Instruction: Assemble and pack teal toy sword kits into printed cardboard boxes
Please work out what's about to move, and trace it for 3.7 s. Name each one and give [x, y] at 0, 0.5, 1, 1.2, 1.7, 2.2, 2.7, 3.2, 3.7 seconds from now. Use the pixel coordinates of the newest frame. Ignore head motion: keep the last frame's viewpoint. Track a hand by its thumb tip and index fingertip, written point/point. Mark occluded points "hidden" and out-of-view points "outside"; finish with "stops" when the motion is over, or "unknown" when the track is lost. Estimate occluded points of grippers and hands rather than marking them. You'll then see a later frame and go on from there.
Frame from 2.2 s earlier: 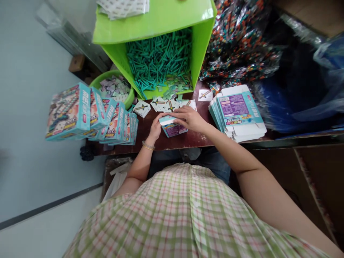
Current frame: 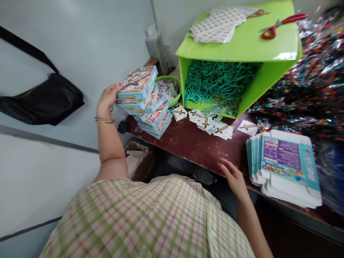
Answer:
left hand: [119, 79]/[122, 88] [132, 117]/[139, 116] [194, 159]/[198, 156] [195, 159]/[199, 155] [168, 145]/[166, 136] [154, 133]/[148, 122] [157, 135]/[150, 126] [160, 138]/[152, 130] [190, 158]/[193, 152]
right hand: [220, 164]/[218, 160] [220, 167]/[220, 163] [219, 160]/[217, 158] [220, 161]/[218, 159] [221, 162]/[219, 159] [221, 162]/[220, 160] [222, 162]/[220, 159] [221, 162]/[219, 159] [267, 167]/[268, 163]

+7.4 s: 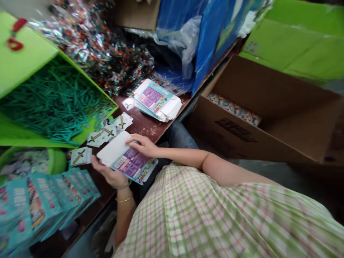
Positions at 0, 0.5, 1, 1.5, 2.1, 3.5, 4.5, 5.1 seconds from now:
teal printed toy box: [128, 159] [139, 165] [144, 165] [143, 167] [143, 163] [108, 161] [98, 183] [94, 182]
white sword picture card: [129, 103] [129, 103] [129, 103] [129, 103] [129, 103] [150, 136] [135, 138] [130, 143]
white sword picture card: hidden hidden hidden [118, 126] [118, 126] [136, 138] [128, 139] [125, 142]
left hand: [103, 165]/[93, 154] [125, 163]/[125, 156] [129, 154]/[131, 146] [127, 159]/[132, 157] [121, 157]/[128, 157] [107, 175]/[104, 166] [78, 199]/[84, 193] [79, 193]/[87, 190]
right hand: [128, 145]/[124, 143] [139, 146]/[126, 135] [132, 151]/[129, 153] [141, 155]/[133, 153] [141, 150]/[137, 145] [153, 145]/[151, 136] [142, 144]/[141, 145] [140, 145]/[141, 146]

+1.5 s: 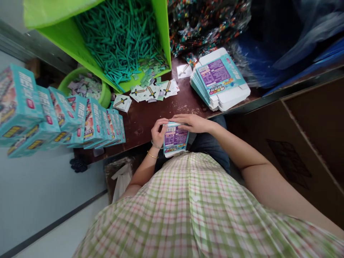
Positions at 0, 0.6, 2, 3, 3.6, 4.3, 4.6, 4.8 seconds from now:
teal printed toy box: [175, 139] [175, 136] [147, 116] [134, 130] [132, 127] [149, 114] [148, 120] [141, 125]
white sword picture card: [184, 71] [184, 71] [188, 114] [174, 108] [168, 110] [195, 87] [154, 117] hidden
white sword picture card: [170, 87] [170, 87] [174, 108] [168, 106] [164, 107] [195, 88] hidden hidden
small pale green packet: hidden hidden hidden hidden hidden [160, 83] [160, 83] [159, 93]
left hand: [165, 124]/[167, 124] [159, 119]/[163, 123] [143, 128]/[141, 119] [118, 134]/[122, 132] [121, 130]/[126, 131] [136, 115]/[139, 116] [140, 126]/[144, 122] [125, 128]/[133, 126]
right hand: [177, 127]/[170, 121] [179, 123]/[175, 116] [185, 124]/[188, 114] [176, 117]/[174, 117] [174, 118]/[173, 119] [198, 91]/[192, 92] [157, 125]/[158, 120] [156, 100]/[154, 99]

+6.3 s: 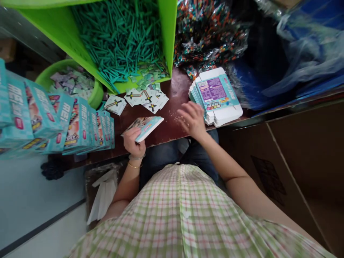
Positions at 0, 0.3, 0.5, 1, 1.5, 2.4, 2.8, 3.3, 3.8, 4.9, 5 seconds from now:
teal printed toy box: [143, 128] [137, 123] stops
teal printed toy box: [219, 95] [224, 89] [236, 85] [234, 88] stops
stack of flat teal cartons: [216, 98] [220, 92] [228, 88] stops
clear bag of colored beads: hidden [194, 71] [194, 71] [191, 68] [175, 117] [180, 110] [164, 109] [129, 110] [131, 113] [171, 113] [171, 113]
black plastic pegboard: hidden hidden hidden hidden hidden hidden [166, 110] [138, 120] [139, 117] [164, 111] [165, 112]
teal plastic sword piece: hidden hidden hidden hidden hidden hidden hidden [136, 73] [142, 110] [173, 119] [175, 119]
left hand: [141, 135]/[140, 131] [152, 135]/[151, 130] [150, 135]/[151, 129] [154, 137]/[150, 128] [171, 116]/[172, 115] [182, 114]/[176, 111] [167, 108]/[165, 108] [136, 114]/[135, 115] [133, 112]/[136, 114] [170, 113]/[169, 115] [174, 113]/[171, 113]
right hand: [181, 121]/[178, 111] [207, 116]/[209, 100] [214, 111]/[220, 96] [191, 77]/[191, 71] [174, 131]/[172, 128] [257, 66]/[261, 65] [171, 122]/[170, 113] [136, 78]/[135, 79] [142, 106]/[139, 105] [173, 129]/[175, 117] [175, 128]/[175, 118]

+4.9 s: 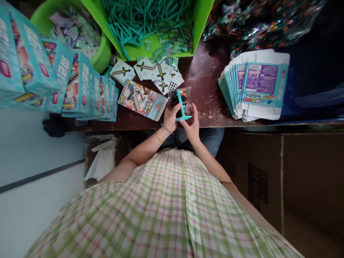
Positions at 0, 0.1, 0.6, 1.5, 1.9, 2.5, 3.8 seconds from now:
teal printed toy box: [142, 100] [142, 100] [142, 100] [162, 98] [167, 99] [181, 93] [191, 94]
clear bag of colored beads: [182, 100] [182, 100] [194, 109] [188, 107] [184, 105] [181, 96] hidden
black plastic pegboard: [175, 96] [175, 97] [189, 107] [186, 109] hidden hidden hidden
teal plastic sword piece: [182, 107] [184, 107] [198, 110] [191, 102] [187, 97] hidden hidden
left hand: [180, 100]/[178, 102] [185, 101]/[182, 100] [159, 122]/[158, 111] [169, 109]/[171, 98] [173, 111]/[179, 99] [165, 80]/[172, 83] [177, 86]/[181, 76]
right hand: [179, 119]/[184, 105] [181, 118]/[184, 107] [196, 119]/[200, 114] [193, 108]/[194, 98] [188, 92]/[188, 81] [184, 97]/[181, 89] [209, 95]/[205, 75]

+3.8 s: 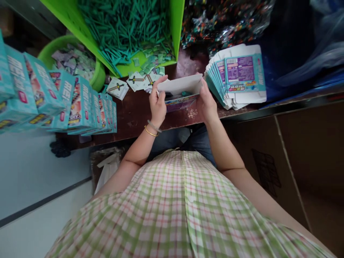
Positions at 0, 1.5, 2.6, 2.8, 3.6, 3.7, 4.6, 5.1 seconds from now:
teal printed toy box: [181, 93] [179, 95] [172, 98] [171, 98] [189, 101] [191, 103] [123, 113] [125, 114]
left hand: [167, 88]/[169, 79] [165, 92]/[169, 79] [164, 85]/[169, 80] [158, 90]/[166, 79] [189, 129]/[188, 117] [183, 128]/[180, 113] [151, 120]/[149, 112] [199, 115]/[200, 111]
right hand: [195, 90]/[189, 75] [194, 85]/[189, 82] [172, 92]/[169, 88] [173, 92]/[169, 88] [192, 104]/[200, 92] [195, 100]/[196, 94] [190, 92]/[189, 83] [238, 81]/[236, 81]

